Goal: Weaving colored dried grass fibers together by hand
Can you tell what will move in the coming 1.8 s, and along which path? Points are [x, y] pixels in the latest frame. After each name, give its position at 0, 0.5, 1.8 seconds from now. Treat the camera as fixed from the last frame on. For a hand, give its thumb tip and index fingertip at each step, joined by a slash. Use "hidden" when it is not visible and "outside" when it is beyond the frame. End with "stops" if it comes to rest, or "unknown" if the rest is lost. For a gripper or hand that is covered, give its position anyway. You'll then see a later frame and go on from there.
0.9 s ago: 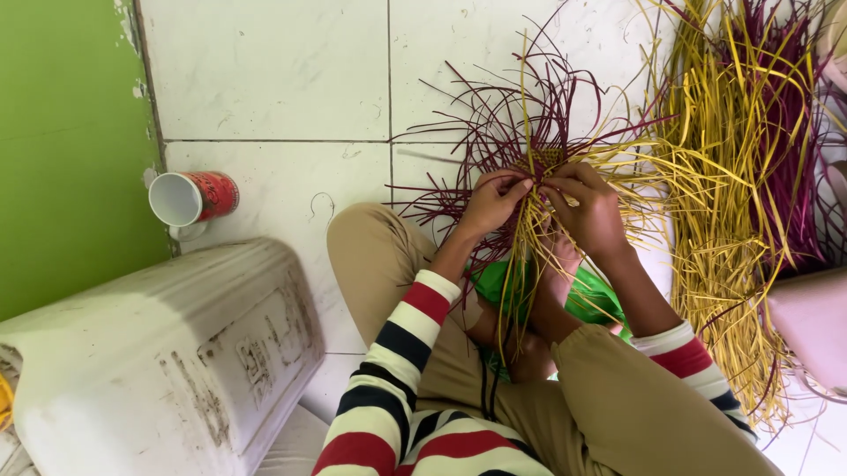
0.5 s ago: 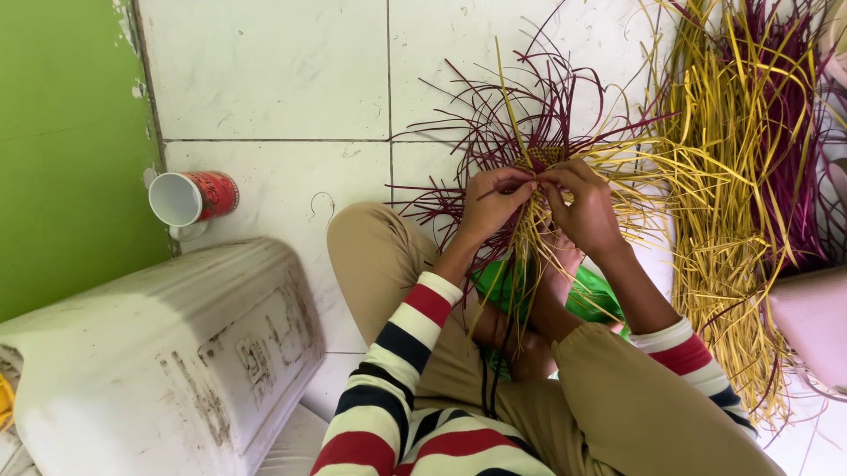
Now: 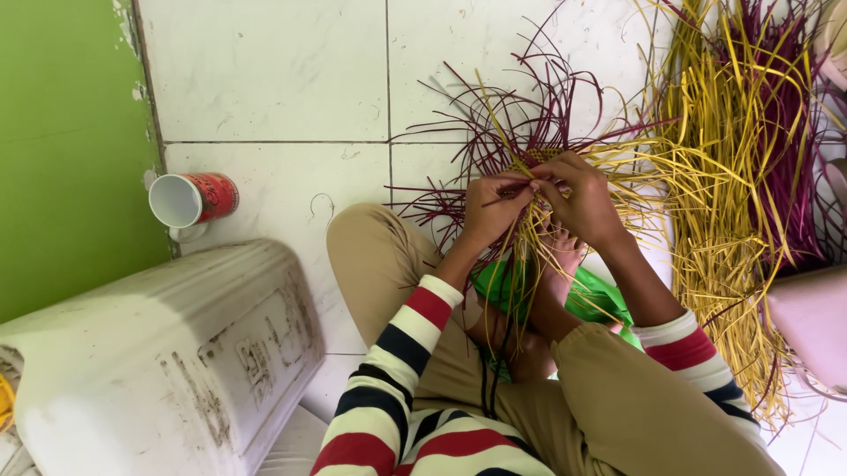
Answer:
left hand: [535, 180]/[540, 179] [532, 185]/[534, 180] [455, 149]/[471, 120]
right hand: [536, 180]/[533, 173] [538, 206]/[541, 201] [538, 208]/[538, 201]

